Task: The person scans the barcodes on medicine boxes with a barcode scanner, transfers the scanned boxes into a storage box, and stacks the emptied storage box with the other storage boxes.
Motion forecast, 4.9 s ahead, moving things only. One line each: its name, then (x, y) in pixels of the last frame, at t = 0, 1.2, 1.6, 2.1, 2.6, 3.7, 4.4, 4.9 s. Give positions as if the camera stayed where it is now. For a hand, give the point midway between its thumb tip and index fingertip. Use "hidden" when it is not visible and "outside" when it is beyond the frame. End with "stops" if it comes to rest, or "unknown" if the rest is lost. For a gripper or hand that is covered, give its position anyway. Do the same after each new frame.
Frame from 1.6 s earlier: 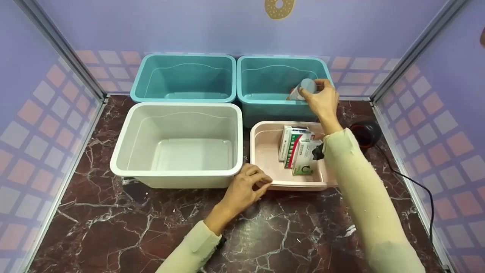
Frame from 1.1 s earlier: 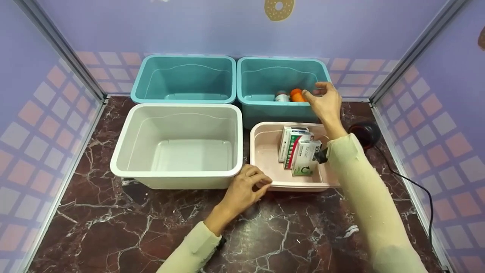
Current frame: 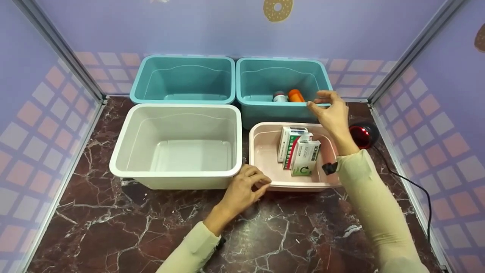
white and green medicine box: (305, 159) (305, 159) (305, 159) (305, 159) (305, 159) (302, 162) (296, 166) (296, 167)

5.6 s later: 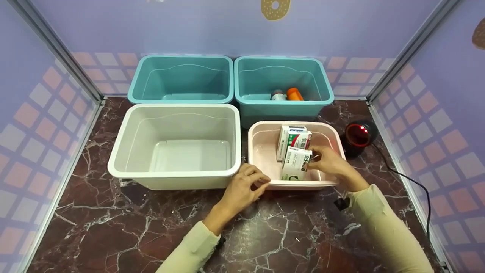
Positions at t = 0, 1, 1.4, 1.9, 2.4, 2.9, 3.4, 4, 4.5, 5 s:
white and green medicine box: (296, 164) (308, 155) (317, 148) (325, 144) (336, 142) (350, 141) (359, 142) (362, 146) (360, 152) (357, 158)
right hand: (302, 160) (313, 146) (322, 139) (330, 131) (340, 129) (352, 128) (361, 128) (366, 133) (363, 139) (360, 145)

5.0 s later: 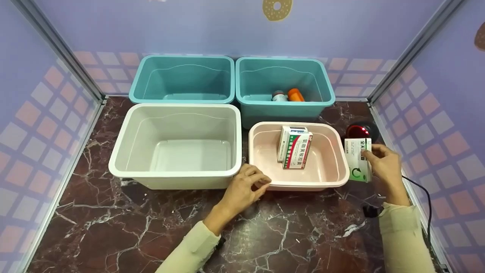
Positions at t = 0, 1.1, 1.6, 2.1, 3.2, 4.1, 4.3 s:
white and green medicine box: (358, 159) (356, 162) (364, 151) (362, 141) (339, 133) (315, 123) (309, 120)
right hand: (361, 146) (359, 149) (368, 139) (366, 127) (341, 120) (319, 111) (313, 109)

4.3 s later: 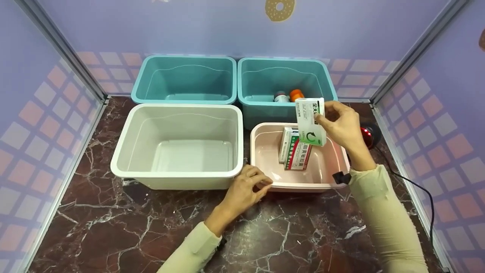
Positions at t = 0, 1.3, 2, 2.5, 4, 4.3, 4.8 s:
white and green medicine box: (311, 121) (284, 108) (270, 101) (261, 95) (234, 80) (228, 81) (222, 81)
right hand: (316, 110) (288, 98) (276, 92) (266, 89) (239, 77) (234, 77) (228, 77)

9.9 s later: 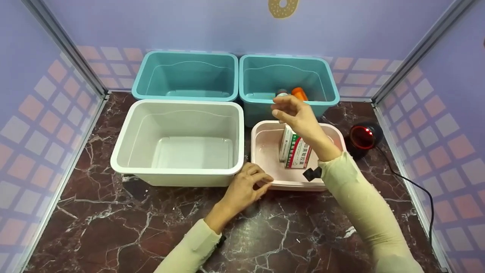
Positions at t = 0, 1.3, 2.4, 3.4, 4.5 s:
right hand: (271, 104) (290, 124) (307, 133) (313, 134) (306, 142)

